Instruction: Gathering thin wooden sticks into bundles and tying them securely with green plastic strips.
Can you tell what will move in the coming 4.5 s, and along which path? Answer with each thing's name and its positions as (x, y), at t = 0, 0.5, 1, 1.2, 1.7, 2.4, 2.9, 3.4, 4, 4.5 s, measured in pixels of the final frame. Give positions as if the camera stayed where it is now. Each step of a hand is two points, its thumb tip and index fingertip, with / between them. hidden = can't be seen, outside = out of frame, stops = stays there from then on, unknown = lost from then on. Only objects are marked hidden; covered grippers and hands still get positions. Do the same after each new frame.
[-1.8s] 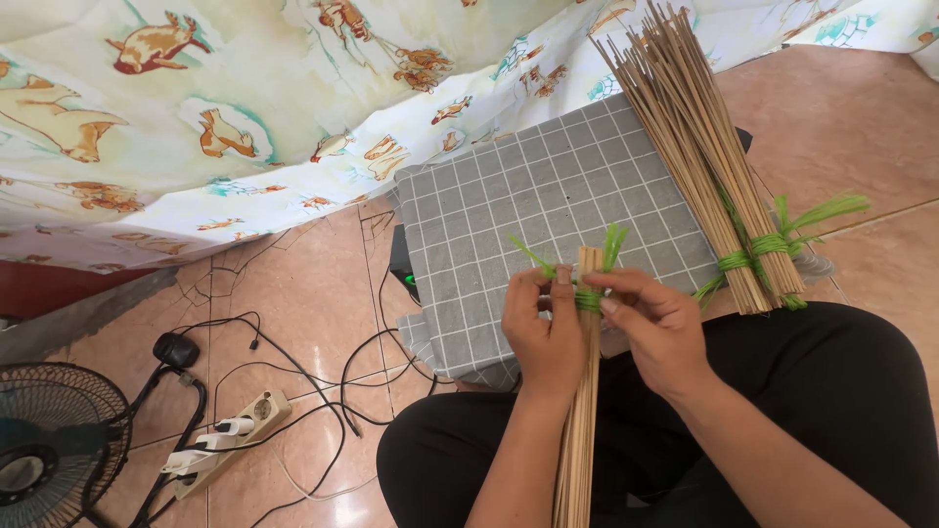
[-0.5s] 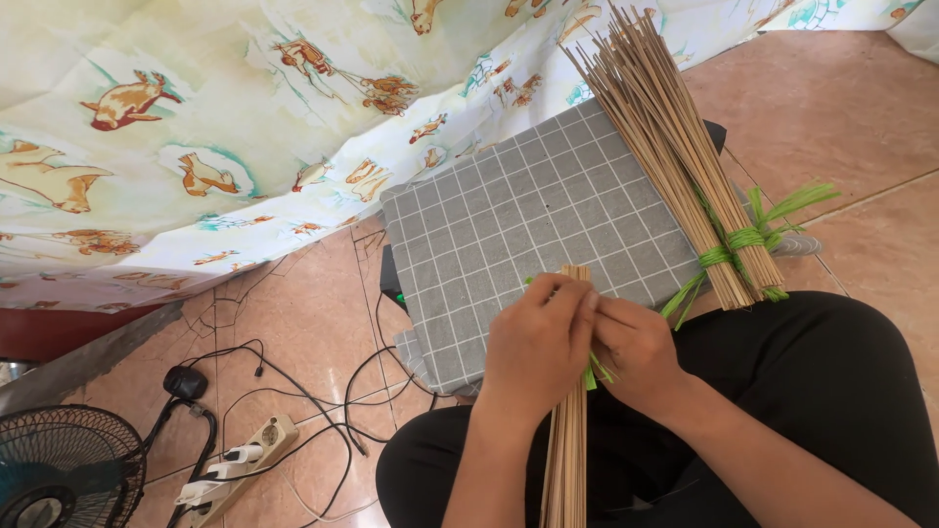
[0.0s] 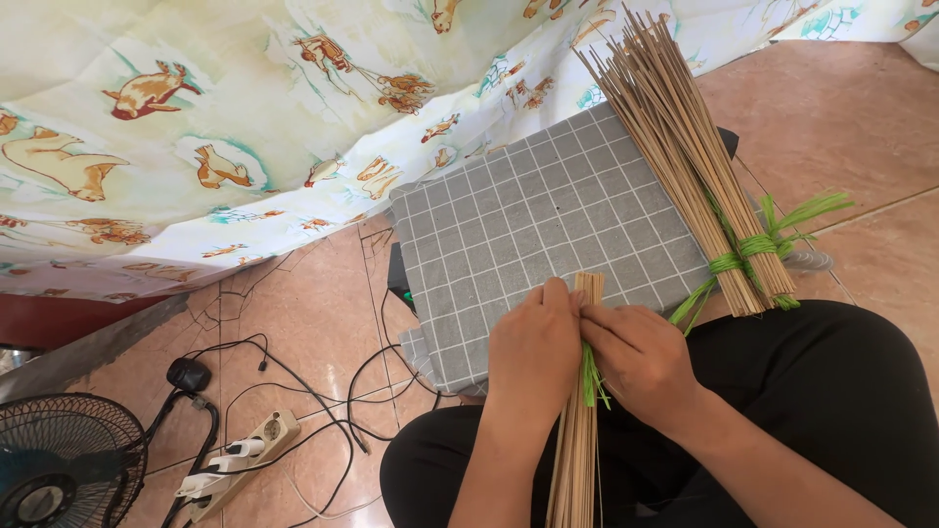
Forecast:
bundle of thin wooden sticks: (578, 430) (570, 428) (589, 427) (587, 430) (597, 432) (589, 427) stops
green plastic strip: (588, 367) (581, 320) (609, 329) (603, 320) (612, 317) (605, 308) (610, 307) (597, 313) stops
left hand: (581, 293)/(560, 317) (566, 300)/(574, 321) (590, 319)/(612, 325) (604, 329)/(611, 324) (603, 319)/(606, 307) (596, 317)/(602, 312) (594, 315)/(603, 307) (590, 323)/(587, 313) (581, 306)/(592, 319) (587, 303)/(599, 321)
right hand: (587, 323)/(567, 315) (585, 331)/(571, 329) (611, 302)/(598, 306) (611, 295)/(596, 299) (613, 293)/(595, 282) (617, 313)/(614, 275) (609, 305)/(599, 298) (614, 321)/(605, 310) (595, 320)/(592, 307) (606, 316)/(610, 318)

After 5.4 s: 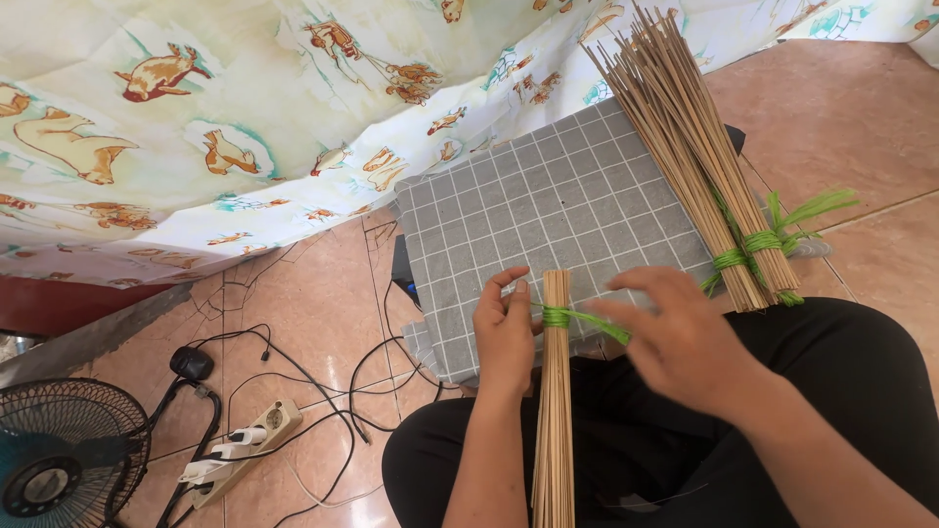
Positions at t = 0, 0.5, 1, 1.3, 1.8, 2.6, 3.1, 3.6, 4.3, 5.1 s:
bundle of thin wooden sticks: (555, 425) (653, 372) (656, 170) (648, 181) (518, 235) (633, 187) (642, 183) (645, 192) stops
bundle of thin wooden sticks: (714, 163) (714, 163) (714, 163) (714, 163) (714, 163) (714, 163) (714, 163) (714, 163) (731, 137) (410, 270)
green plastic strip: (558, 317) (626, 294) (700, 269) (746, 253) (601, 388) hidden hidden hidden (693, 271) (693, 271)
green plastic strip: (761, 242) (761, 242) (761, 242) (761, 242) (761, 242) (761, 242) (761, 242) (761, 242) (780, 243) (549, 366)
left hand: (523, 289)/(528, 269) (509, 296)/(493, 254) (457, 290)/(458, 271) (519, 291)/(515, 273) (569, 296)/(581, 300) (544, 304)/(570, 273) (569, 298)/(568, 285) (550, 305)/(573, 288) (553, 288)/(546, 276) (497, 287)/(496, 260)
right hand: (632, 336)/(591, 304) (734, 234)/(735, 218) (753, 266)/(779, 233) (736, 283)/(742, 227) (594, 381)/(578, 295) (658, 276)/(637, 249) (673, 264)/(654, 234) (656, 265)/(662, 235) (750, 245)/(788, 184) (630, 332)/(633, 278)

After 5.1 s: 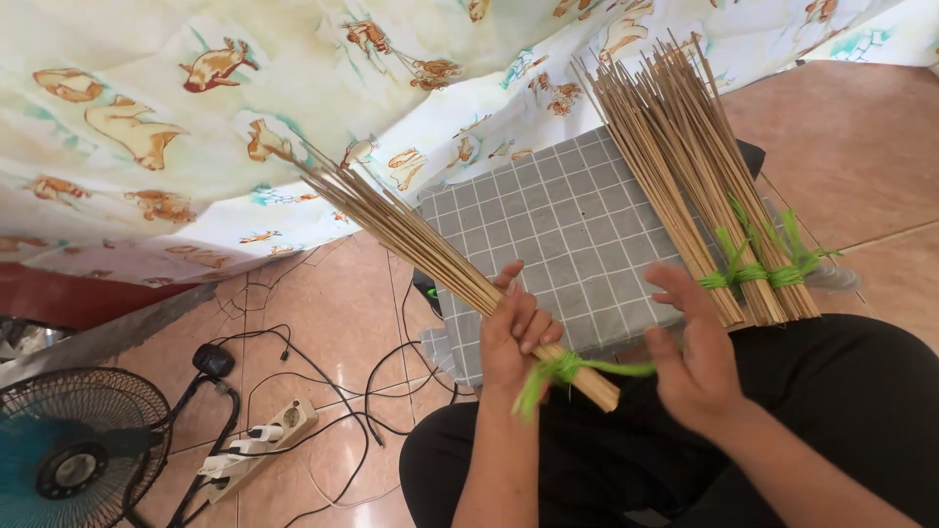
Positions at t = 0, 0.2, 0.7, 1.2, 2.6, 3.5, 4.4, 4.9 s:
bundle of thin wooden sticks: (440, 264) (439, 255) (440, 242) (432, 244) (431, 271) (513, 279) (492, 281) (499, 273)
green plastic strip: (565, 365) (572, 366) (580, 365) (573, 358) (608, 346) (647, 244) stops
left hand: (516, 290)/(516, 264) (525, 288)/(529, 261) (540, 283)/(546, 264) (528, 281)/(524, 255) (521, 274)/(534, 267) (526, 277)/(527, 289) (488, 285)/(468, 274) (487, 282)/(472, 270)
right hand: (645, 338)/(649, 285) (616, 375)/(598, 344) (602, 364)/(594, 346) (626, 378)/(663, 395) (583, 359)/(579, 328) (608, 336)/(610, 275) (531, 362)/(537, 314) (545, 352)/(546, 315)

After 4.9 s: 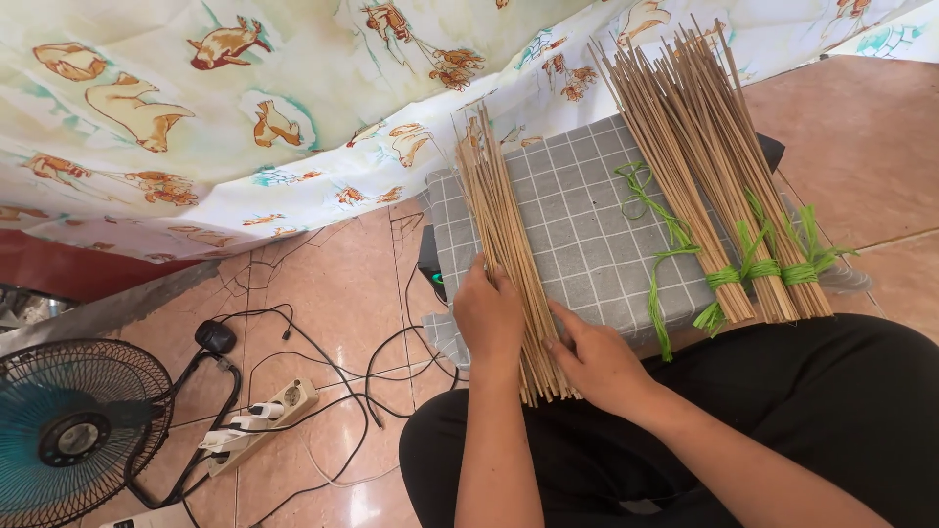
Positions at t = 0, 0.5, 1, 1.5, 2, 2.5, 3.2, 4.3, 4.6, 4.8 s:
left hand: (496, 270)/(481, 257) (503, 275)/(477, 257) (569, 292)/(516, 254) (557, 300)/(524, 257) (553, 300)/(526, 258) (553, 299)/(524, 258) (553, 300)/(525, 258) (556, 299)/(526, 260) (570, 285)/(530, 255) (569, 289)/(530, 257)
right hand: (554, 343)/(556, 306) (613, 325)/(606, 298) (691, 374)/(690, 377) (679, 346)/(683, 339) (671, 359)/(677, 363) (648, 348)/(673, 358) (650, 356)/(642, 337) (667, 389)/(666, 369) (780, 274)/(786, 262) (792, 219)/(812, 189)

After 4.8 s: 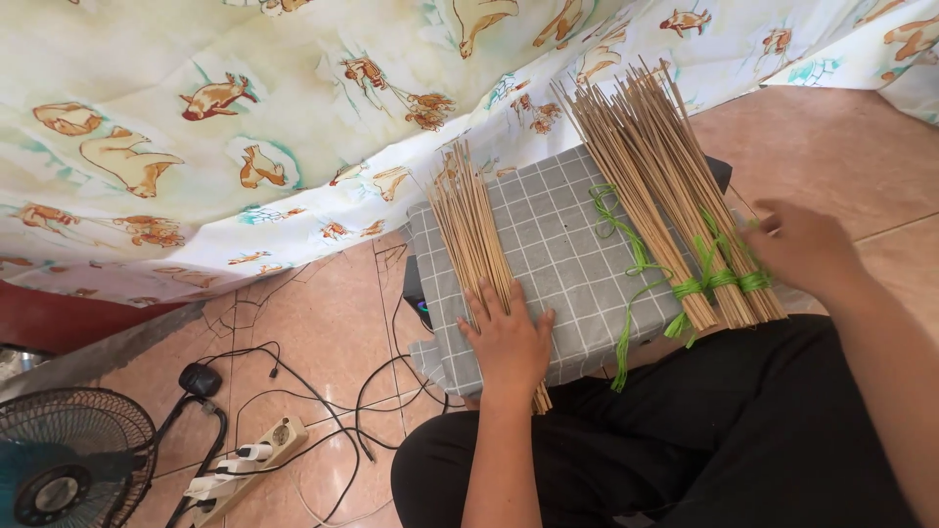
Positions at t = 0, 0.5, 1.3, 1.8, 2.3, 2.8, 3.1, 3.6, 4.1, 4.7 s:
bundle of thin wooden sticks: (710, 201) (754, 187) (417, 258) (415, 263) (423, 264) (412, 289) (417, 291) (428, 294) (380, 327) (492, 280)
green plastic strip: (754, 280) (829, 283) (568, 371) (560, 382) (563, 375) (562, 378) (579, 370) (600, 368) (652, 284) (625, 274)
left hand: (550, 312)/(511, 283) (551, 306)/(510, 277) (494, 292)/(489, 282) (500, 298)/(491, 288) (511, 293)/(502, 294) (479, 298)/(470, 285) (501, 298)/(495, 286) (514, 298)/(505, 284) (433, 307)/(419, 301) (544, 304)/(548, 306)
right hand: (747, 236)/(763, 209) (786, 240)/(797, 217) (598, 350)/(571, 327) (583, 373)/(573, 373) (581, 366)/(572, 371) (682, 282)/(609, 262) (589, 345)/(570, 377) (590, 353)/(569, 330) (629, 298)/(624, 278) (640, 279)/(647, 242)

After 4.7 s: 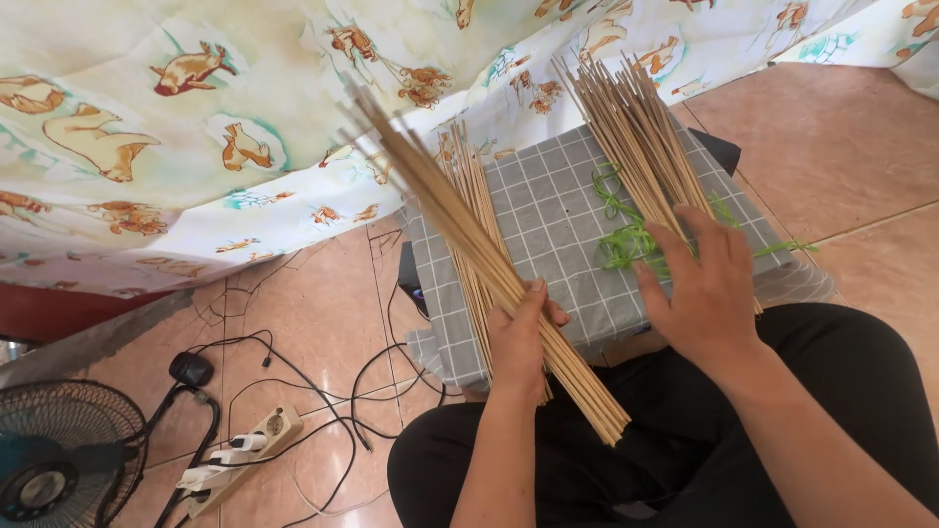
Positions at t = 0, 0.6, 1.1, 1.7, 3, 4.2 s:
bundle of thin wooden sticks: (474, 286) (474, 286) (474, 286) (487, 261) (480, 259) (476, 269)
bundle of thin wooden sticks: (484, 264) (531, 263) (522, 265) (523, 260) stops
left hand: (539, 288)/(543, 291) (557, 282)/(548, 273) (535, 287)/(505, 267) (525, 301)/(509, 267) (545, 289)/(515, 261) (599, 310)/(588, 293)
right hand: (638, 262)/(645, 223) (566, 372)/(567, 290) (546, 344)/(556, 277) (564, 315)/(556, 282) (752, 247)/(746, 221) (705, 273)/(721, 223)

